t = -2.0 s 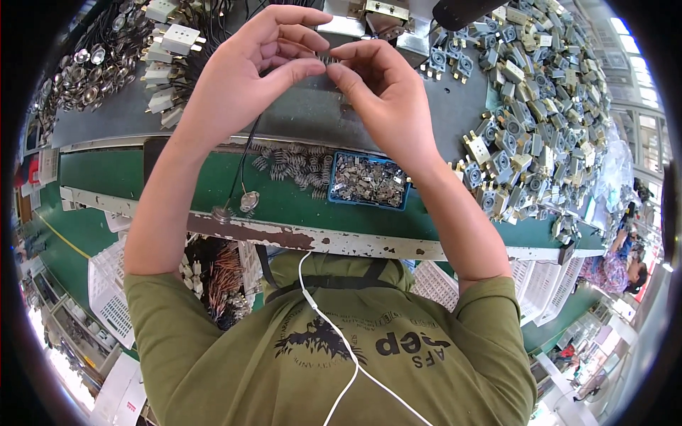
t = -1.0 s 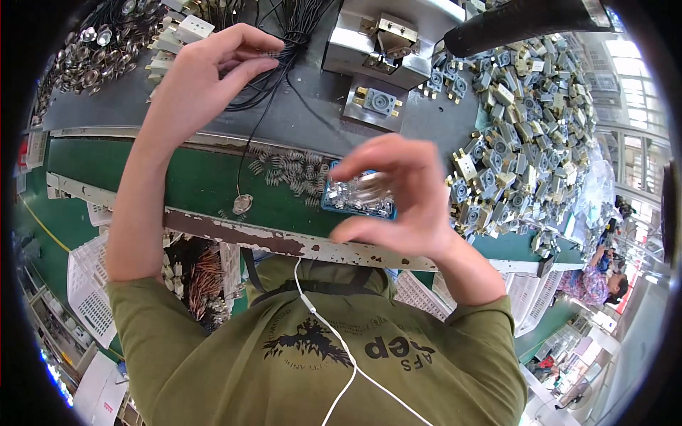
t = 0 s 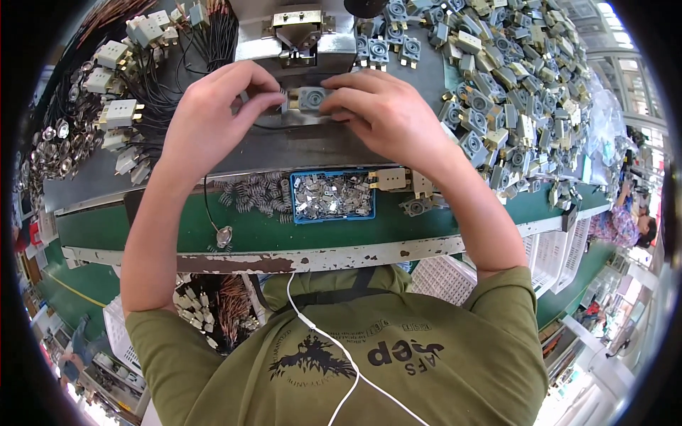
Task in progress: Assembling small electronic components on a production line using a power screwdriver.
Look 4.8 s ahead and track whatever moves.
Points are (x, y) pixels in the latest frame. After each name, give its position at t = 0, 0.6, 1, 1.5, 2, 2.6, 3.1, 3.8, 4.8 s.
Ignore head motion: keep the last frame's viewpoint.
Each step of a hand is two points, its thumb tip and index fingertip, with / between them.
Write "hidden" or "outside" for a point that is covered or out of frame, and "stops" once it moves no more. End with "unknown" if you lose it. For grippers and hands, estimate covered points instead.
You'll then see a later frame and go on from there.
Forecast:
round metal sensor with black lead: (348, 155) (353, 158) (353, 158) (358, 161) (362, 164) (350, 129) (346, 98) (325, 80) (315, 146)
small coil spring: (285, 100) (278, 139) (274, 137) (279, 110) hidden hidden hidden hidden hidden
left hand: (274, 101)/(266, 92) (271, 148)/(259, 138) (269, 145)/(257, 133) (273, 115)/(266, 105) (308, 102)/(305, 92) (263, 140)/(273, 127) (284, 141)/(273, 132) (282, 141)/(275, 132) (293, 157)/(272, 142)
right hand: (342, 122)/(327, 103) (339, 113)/(320, 92) (330, 112)/(334, 92) (339, 149)/(336, 132) (340, 177)/(340, 154) (348, 132)/(332, 115) (345, 106)/(340, 83) (342, 75)/(313, 69) (317, 158)/(304, 135)

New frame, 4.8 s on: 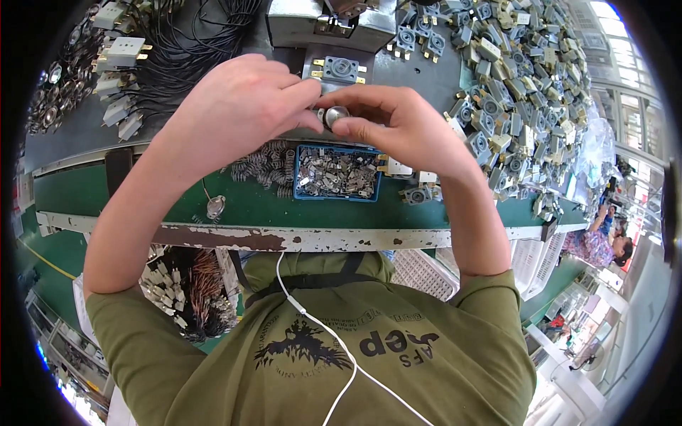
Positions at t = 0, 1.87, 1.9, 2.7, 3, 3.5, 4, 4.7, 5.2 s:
round metal sensor with black lead: (336, 118) (341, 72) stops
black power screwdriver: hidden outside outside outside outside outside outside (459, 22) (427, 64)
left hand: (312, 125)/(293, 106) (326, 82)/(341, 61) (326, 83)/(341, 62) unknown

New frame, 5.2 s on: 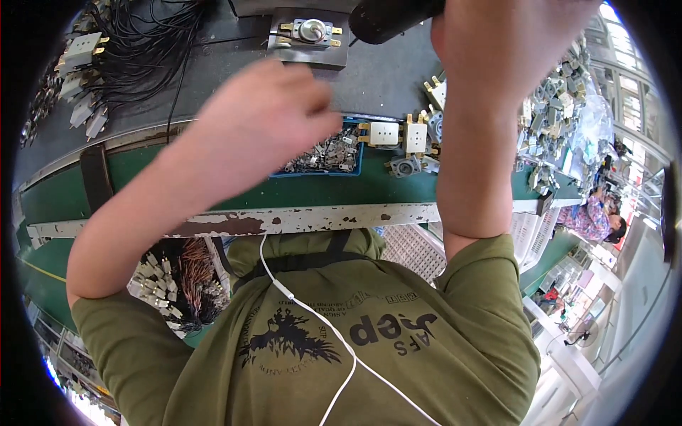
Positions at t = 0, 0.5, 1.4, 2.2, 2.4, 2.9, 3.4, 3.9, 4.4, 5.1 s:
grey thermostat housing with brass terminals: (307, 34) (307, 34) (307, 34) (307, 34) (307, 34) (307, 34) (307, 34) (309, 63) outside outside
round metal sensor with black lead: (311, 30) (311, 30) (311, 30) (311, 30) (311, 30) (311, 30) (311, 30) (298, 61) hidden hidden
black power screwdriver: (405, 13) outside outside outside outside outside outside hidden hidden hidden
left hand: (304, 124)/(323, 107) (304, 157)/(305, 151) (285, 67)/(283, 59) (279, 53)/(275, 43) (280, 52)/(274, 42) (290, 49)/(274, 30) (288, 45)/(276, 26) (289, 79)/(305, 52) unknown

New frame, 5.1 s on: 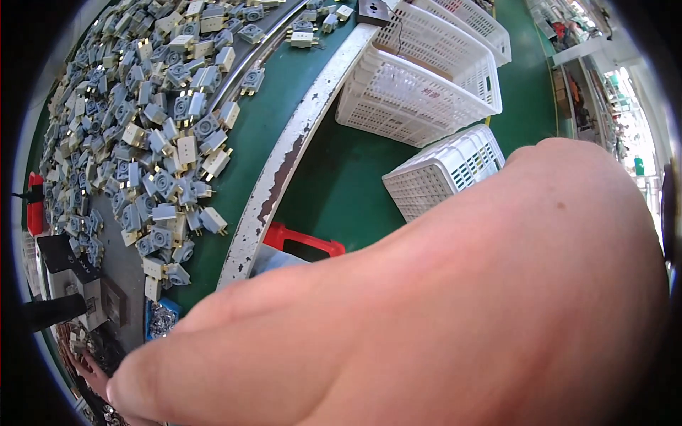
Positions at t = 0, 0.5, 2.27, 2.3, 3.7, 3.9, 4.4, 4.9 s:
grey thermostat housing with brass terminals: (78, 343) (75, 343) (93, 378) stops
grey thermostat housing with brass terminals: hidden hidden (96, 251) (96, 255) (109, 306) stops
round metal sensor with black lead: (182, 389) (182, 389) (182, 389) (182, 389) (182, 389) (181, 397) (155, 353) (125, 302)
left hand: (85, 360)/(65, 351) (81, 356)/(67, 353) (122, 351)/(112, 345) (123, 352)/(111, 344) (146, 377)/(146, 372) (147, 377)/(147, 370) (120, 352)/(117, 346) (107, 336)/(102, 335)
right hand: (410, 400)/(350, 379) outside (103, 235)/(90, 235) (102, 238)/(88, 239) (115, 296)/(106, 297) (116, 294)/(106, 296) (150, 356)/(124, 332) (132, 308)/(122, 307)

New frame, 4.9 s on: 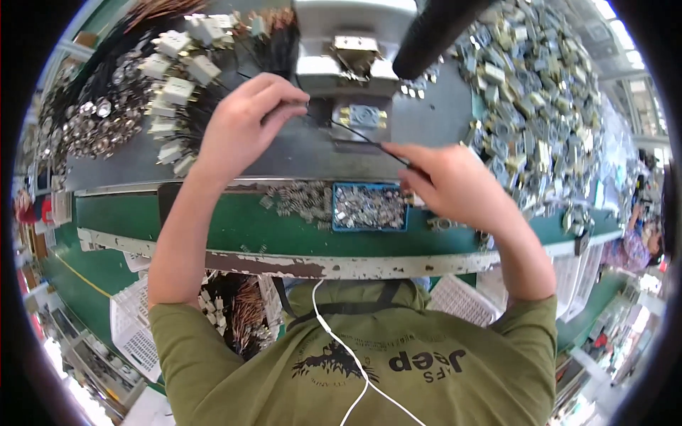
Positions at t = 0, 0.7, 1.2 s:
round metal sensor with black lead: (418, 173) (406, 192) (420, 158)
left hand: (301, 110)/(299, 99) (361, 124)/(357, 116) (342, 166)/(351, 154)
right hand: (403, 178)/(384, 150) (390, 191)/(382, 169) (401, 182)/(400, 151)

